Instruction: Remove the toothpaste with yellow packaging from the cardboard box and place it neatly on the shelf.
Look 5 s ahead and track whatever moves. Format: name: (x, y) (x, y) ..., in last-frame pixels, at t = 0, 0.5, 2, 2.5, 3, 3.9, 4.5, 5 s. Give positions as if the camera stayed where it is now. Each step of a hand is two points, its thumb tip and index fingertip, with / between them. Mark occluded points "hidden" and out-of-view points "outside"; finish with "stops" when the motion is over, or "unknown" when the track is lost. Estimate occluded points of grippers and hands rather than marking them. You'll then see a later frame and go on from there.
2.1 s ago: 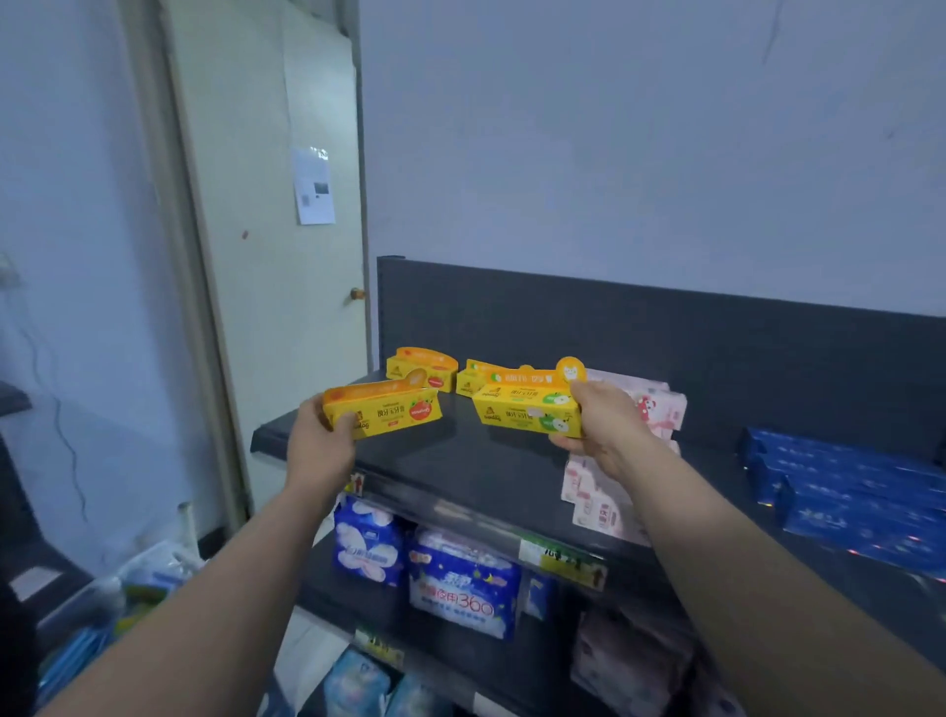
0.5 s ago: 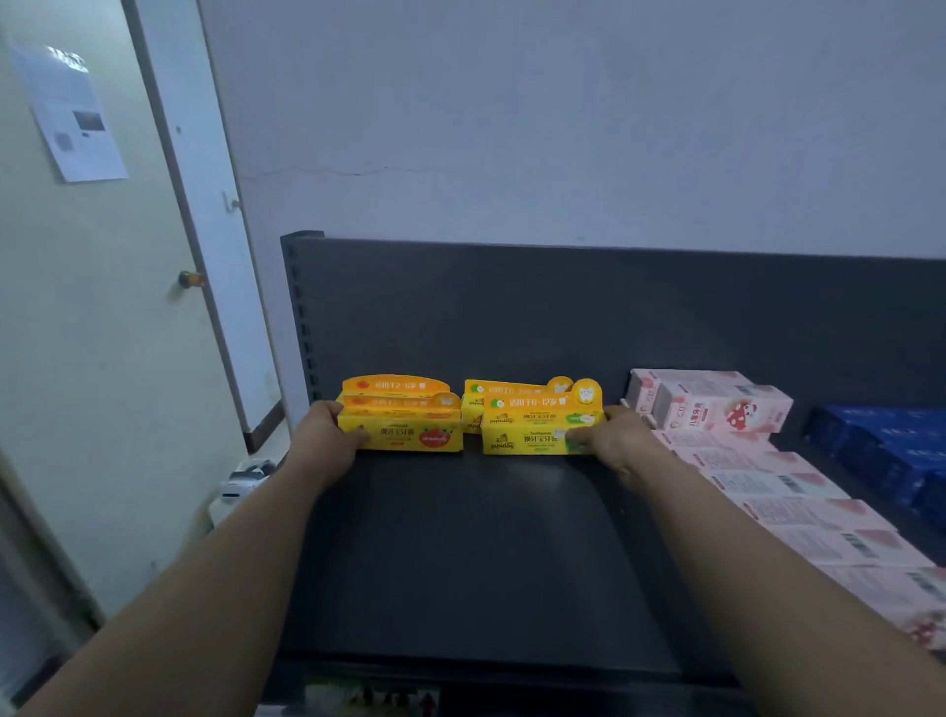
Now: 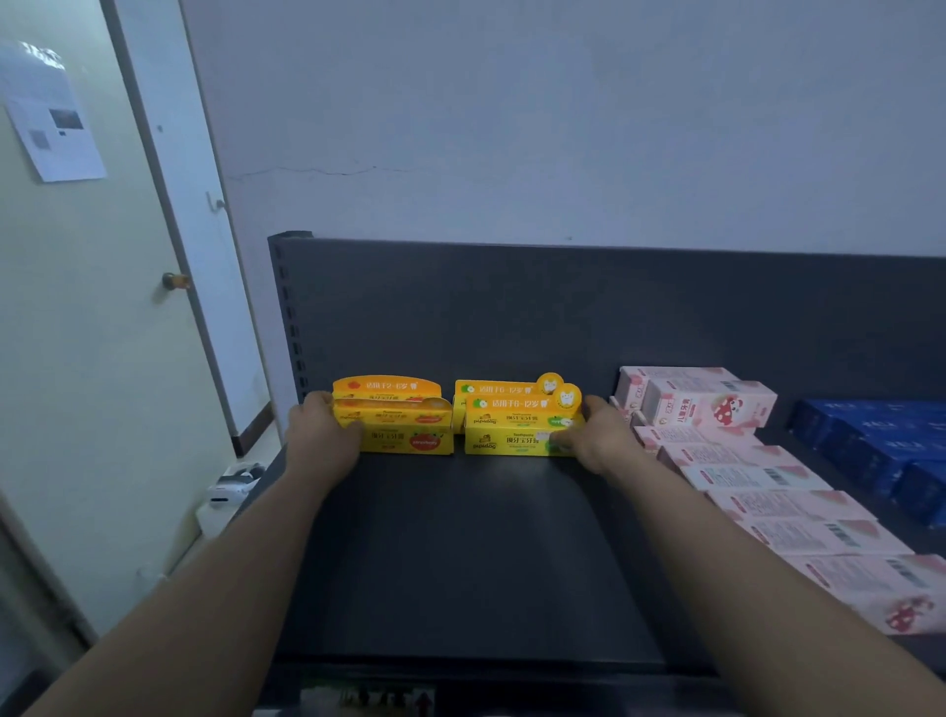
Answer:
left hand: (358, 421)/(336, 401) (544, 426)/(535, 398) unknown
right hand: (551, 438)/(567, 416) (650, 455)/(657, 395) unknown

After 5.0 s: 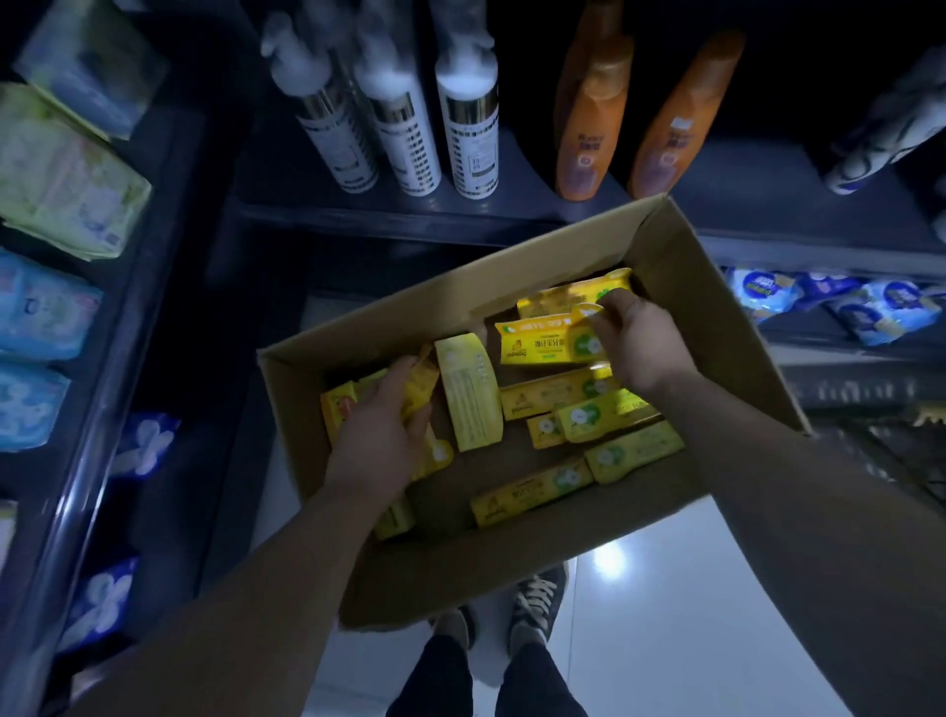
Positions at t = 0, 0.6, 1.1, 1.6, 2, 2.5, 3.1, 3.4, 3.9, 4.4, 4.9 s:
yellow strawberry toothpaste box: (411, 389) (260, 256) hidden hidden hidden hidden hidden hidden hidden hidden hidden
yellow green-apple toothpaste box: (556, 339) (519, 183) hidden hidden hidden hidden hidden hidden hidden hidden hidden
left hand: (426, 399)/(413, 344) (142, 217)/(141, 199) unknown
right hand: (593, 310)/(595, 304) (637, 46)/(618, 99) unknown

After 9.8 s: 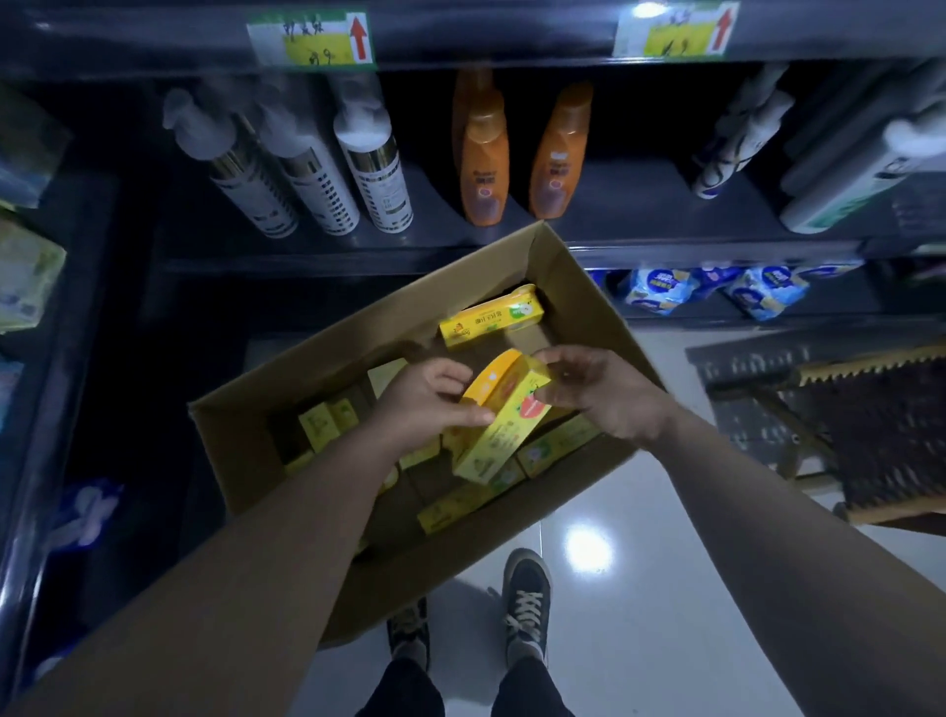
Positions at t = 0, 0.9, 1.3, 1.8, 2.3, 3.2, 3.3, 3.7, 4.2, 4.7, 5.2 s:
yellow strawberry toothpaste box: (501, 417) (625, 316) (578, 153) hidden hidden hidden hidden hidden hidden hidden hidden
yellow green-apple toothpaste box: hidden (509, 386) (354, 260) outside hidden hidden hidden hidden hidden hidden hidden
left hand: (494, 418)/(475, 378) (486, 393)/(461, 366) (299, 249)/(283, 250) unknown
right hand: (536, 398)/(525, 371) (681, 328)/(680, 315) (661, 144)/(658, 155) unknown

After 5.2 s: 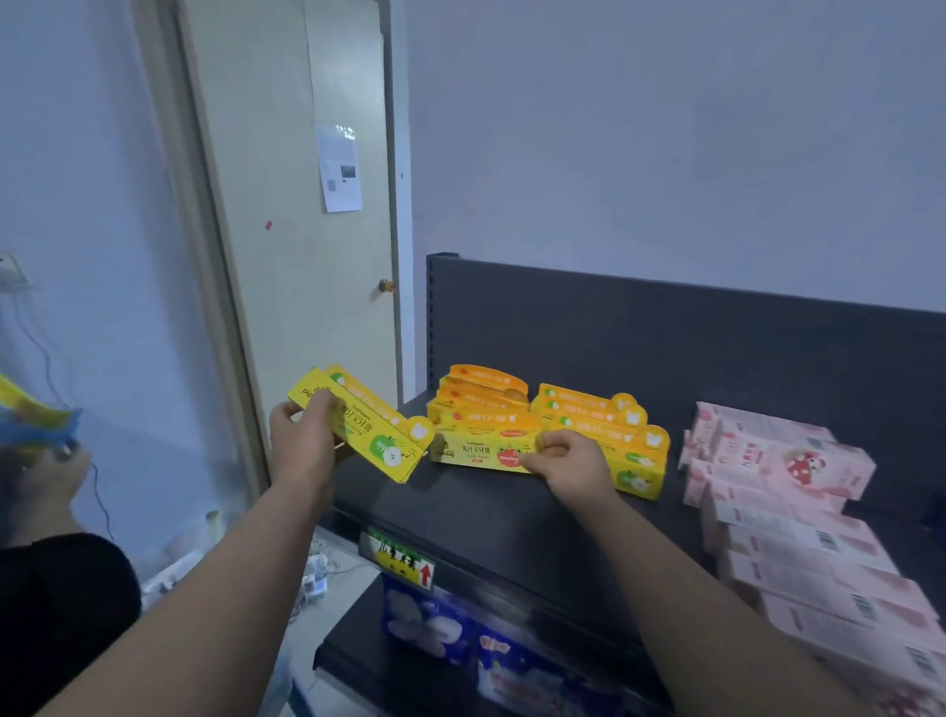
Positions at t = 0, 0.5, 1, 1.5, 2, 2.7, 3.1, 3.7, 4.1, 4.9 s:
yellow strawberry toothpaste box: (486, 442) (471, 438) (453, 428) stops
yellow green-apple toothpaste box: (364, 423) (365, 409) (523, 436) (605, 473) (615, 485) stops
left hand: (334, 398)/(326, 401) (334, 391)/(319, 385) (496, 427)/(478, 411) (570, 478)/(544, 452) (607, 432)/(592, 401) unknown
right hand: (514, 458)/(533, 445) (499, 457)/(518, 443) (652, 426)/(662, 410) (768, 448)/(776, 430) (853, 495)/(861, 461) unknown

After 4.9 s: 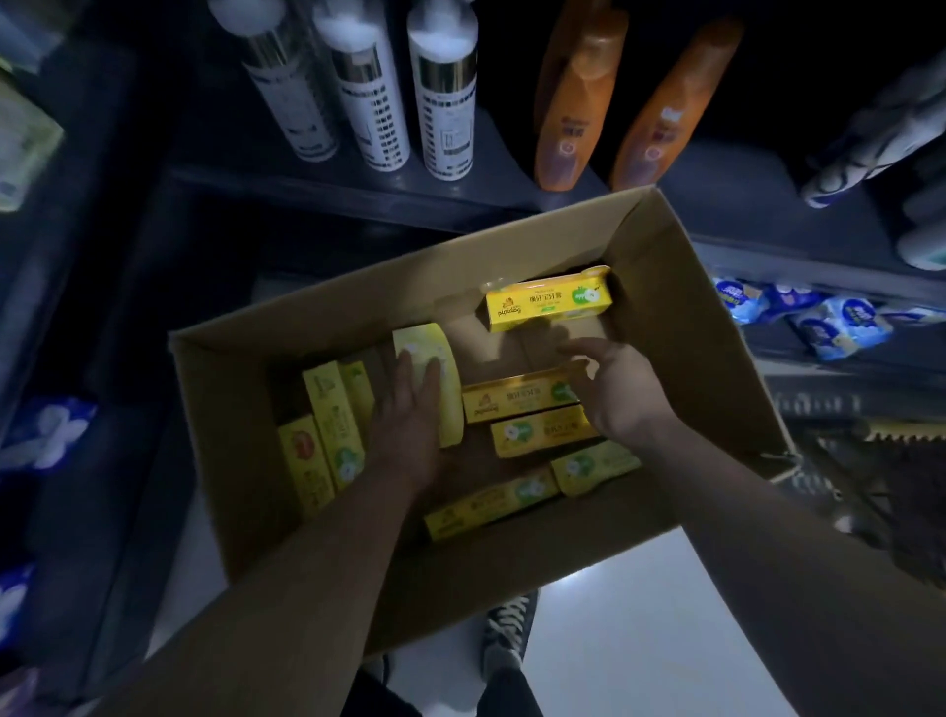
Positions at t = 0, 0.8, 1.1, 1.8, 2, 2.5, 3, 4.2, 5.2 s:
yellow strawberry toothpaste box: (430, 380) (379, 396) (376, 389) (62, 265) hidden hidden hidden hidden hidden
yellow green-apple toothpaste box: (523, 393) (523, 393) (519, 398) (494, 174) hidden hidden hidden hidden hidden
left hand: (454, 451)/(430, 354) (345, 376)/(354, 381) (359, 380)/(346, 366) (41, 351)/(48, 288) unknown
right hand: (578, 370)/(558, 340) (562, 368)/(538, 335) (565, 375)/(548, 365) (626, 132)/(590, 147) unknown

